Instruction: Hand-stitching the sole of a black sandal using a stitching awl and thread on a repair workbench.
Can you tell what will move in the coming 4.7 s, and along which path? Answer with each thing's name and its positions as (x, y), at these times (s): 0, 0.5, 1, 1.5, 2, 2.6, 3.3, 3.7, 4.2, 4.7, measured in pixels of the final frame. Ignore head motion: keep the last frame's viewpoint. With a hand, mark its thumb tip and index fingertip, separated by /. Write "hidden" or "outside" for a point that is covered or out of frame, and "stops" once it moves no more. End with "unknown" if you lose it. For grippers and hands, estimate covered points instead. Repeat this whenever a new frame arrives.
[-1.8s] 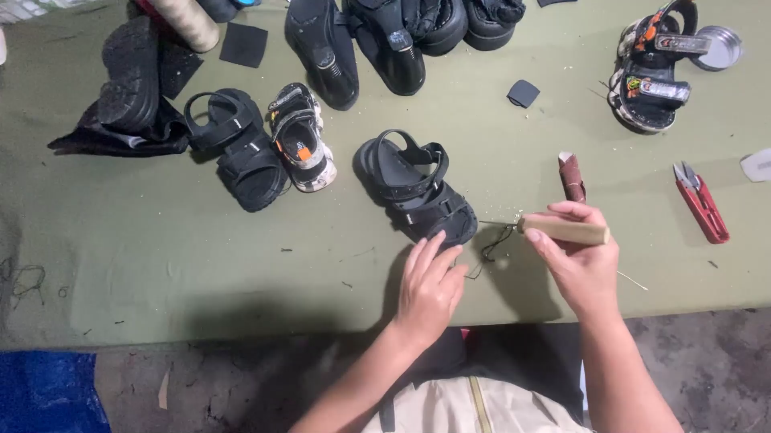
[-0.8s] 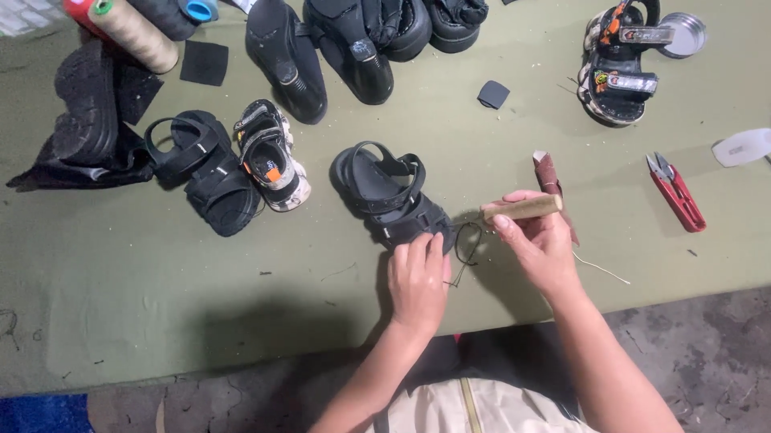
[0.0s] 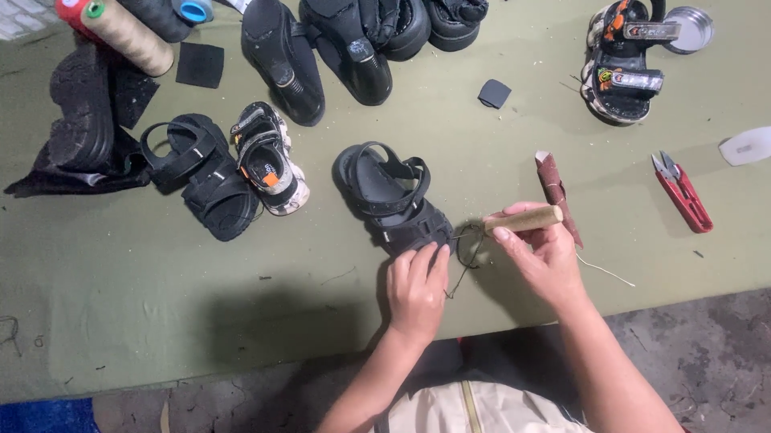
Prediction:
wooden-handled stitching awl: (517, 221) (514, 220) (507, 222) (506, 221) (510, 217) (510, 219) (504, 222) (481, 237) (474, 241) (465, 253)
black stitching thread: (466, 253) (465, 253) (463, 254) (464, 255) (466, 252) (466, 253) (465, 254) (459, 268) (458, 273) (466, 233)
right hand: (493, 233)/(504, 212) (490, 233)/(504, 213) (486, 237)/(500, 216) (483, 234)/(498, 213) (489, 228)/(501, 209) (487, 231)/(499, 212) (483, 234)/(494, 221) (462, 245)/(475, 238) (457, 248)/(471, 245) (451, 259)/(462, 252)

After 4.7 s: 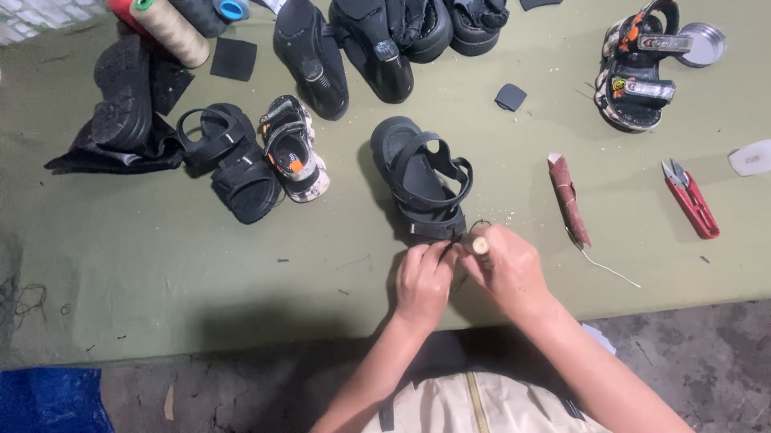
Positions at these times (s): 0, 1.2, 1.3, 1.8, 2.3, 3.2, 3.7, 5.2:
wooden-handled stitching awl: (475, 244) (518, 253) (526, 249) (518, 243) (522, 239) (523, 240) (515, 246) (507, 254)
black stitching thread: (477, 226) (475, 249) stops
right hand: (462, 249)/(473, 243) (492, 261)/(498, 244) (498, 259)/(504, 243) (492, 251)/(501, 235) (498, 245)/(507, 231) (494, 245)/(505, 231) (490, 251)/(498, 236) (485, 255)/(498, 244)

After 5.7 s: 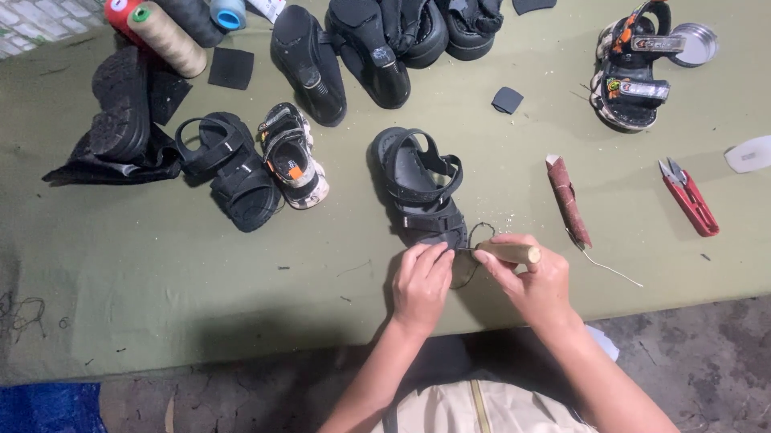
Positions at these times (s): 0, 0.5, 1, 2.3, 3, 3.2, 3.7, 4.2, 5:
black strap sandal: (422, 194) (422, 194) (423, 193) (391, 218) (389, 224) (388, 230) (382, 237) (390, 237) (388, 240)
wooden-handled stitching awl: (505, 251) (499, 253) (488, 252) (484, 236) (503, 239) (501, 242) (477, 226) (478, 232) (503, 223)
black stitching thread: (475, 250) (473, 250) (473, 241) (458, 266) (465, 254) (463, 257) (450, 264) (455, 266) (465, 251)
left hand: (449, 256)/(452, 252) (450, 256)/(452, 252) (449, 258)/(450, 256) (437, 255)/(435, 206) (444, 259)/(435, 205) (439, 263)/(427, 208) (440, 261)/(417, 203) (445, 263)/(431, 204) (445, 260)/(424, 205)
right hand: (482, 253)/(495, 243) (479, 251)/(489, 245) (468, 247)/(477, 250) (461, 236)/(471, 226) (478, 237)/(486, 232) (474, 234)/(482, 233) (442, 222)/(453, 215) (451, 212)/(466, 245) (485, 192)/(479, 222)

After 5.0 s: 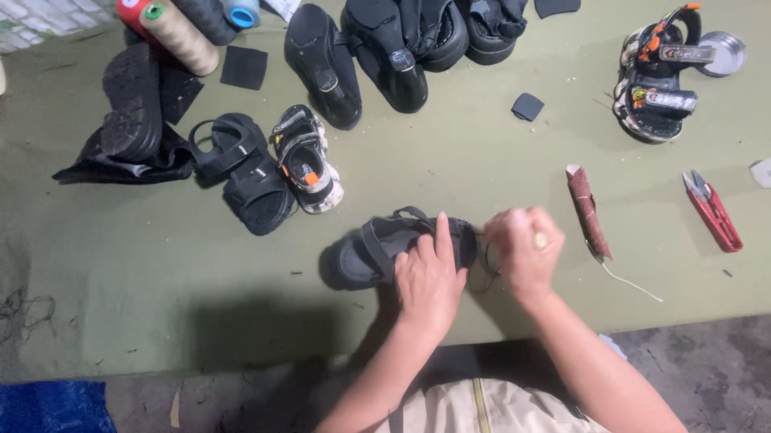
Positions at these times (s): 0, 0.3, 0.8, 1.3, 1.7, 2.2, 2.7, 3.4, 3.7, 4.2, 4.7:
wooden-handled stitching awl: (525, 239) (519, 260) (511, 267) (520, 266) (533, 236) (514, 263) (542, 258) (560, 245) (563, 242) (528, 219) (488, 215)
black stitching thread: (485, 267) (488, 274) (484, 282) (484, 278) (491, 257) (487, 262) (488, 239) (496, 235) (495, 234) (496, 237) (489, 255)
right hand: (507, 208)/(500, 238) (508, 237)/(500, 261) (497, 247)/(487, 275) (510, 246)/(502, 279) (564, 205)/(545, 231) (487, 261)/(502, 247) (513, 252)/(522, 241) (536, 240)/(544, 232) (546, 235)/(550, 228) (515, 219)/(515, 210) (491, 231)/(475, 212)

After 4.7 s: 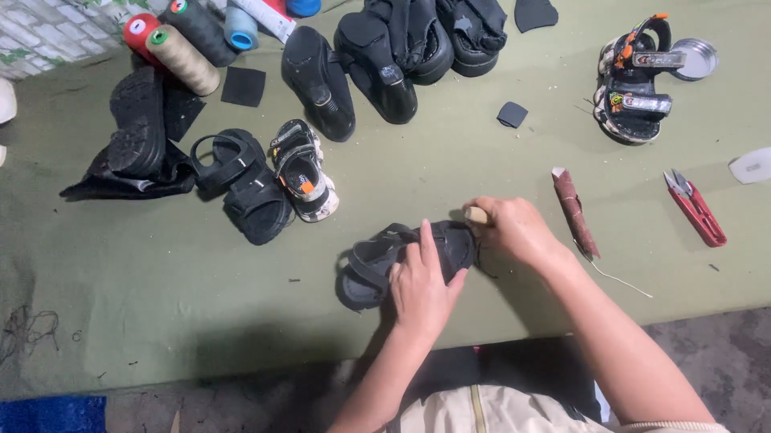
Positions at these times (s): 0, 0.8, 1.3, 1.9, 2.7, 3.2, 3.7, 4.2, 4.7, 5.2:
black strap sandal: (406, 262) (408, 263) (406, 263) (407, 265) (406, 264) (407, 266) (407, 265) (405, 265) (406, 268) (430, 275)
wooden-handled stitching awl: (478, 215) (545, 234) (640, 223) (486, 226) (480, 227) (508, 225) (544, 221) (617, 223) (698, 228) (745, 227)
black stitching thread: (481, 254) (502, 241) (547, 222) (596, 255) (596, 255) (600, 257) (504, 227) (541, 229) (577, 227) (600, 219)
left hand: (462, 275)/(424, 225) (462, 273)/(422, 223) (462, 269)/(419, 224) (460, 271)/(420, 225) (461, 271)/(421, 225) (461, 273)/(420, 224) (461, 274)/(419, 225) (461, 269)/(414, 223) (456, 274)/(412, 225) (453, 276)/(413, 240)
right hand: (482, 231)/(466, 213) (543, 245)/(547, 242) (628, 225)/(627, 225) (483, 240)/(475, 217) (483, 238)/(481, 235) (511, 236)/(513, 233) (542, 236)/(545, 233) (610, 236)/(611, 239) (673, 235)/(672, 227) (712, 218)/(719, 225)

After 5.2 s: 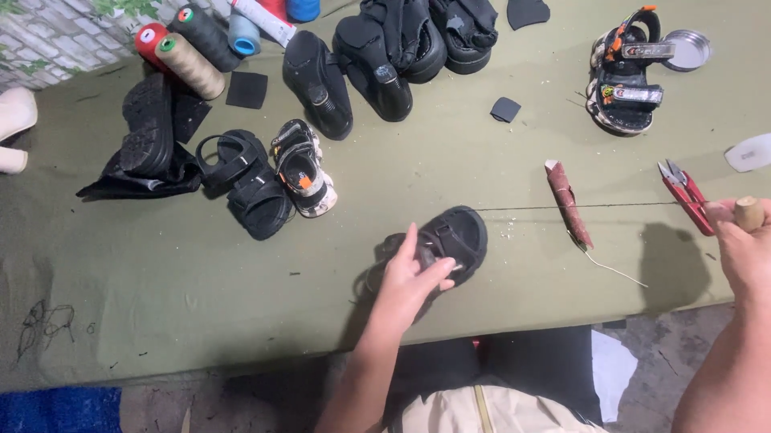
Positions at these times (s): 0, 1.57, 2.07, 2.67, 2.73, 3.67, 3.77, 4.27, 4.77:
black strap sandal: (426, 261) (439, 278) stops
wooden-handled stitching awl: (747, 214) hidden (512, 230) (485, 236) (486, 236) (489, 234) (487, 234) (487, 232) (481, 234)
black stitching thread: (596, 206) (574, 263) stops
left hand: (447, 260)/(410, 228) (450, 268)/(438, 226) stops

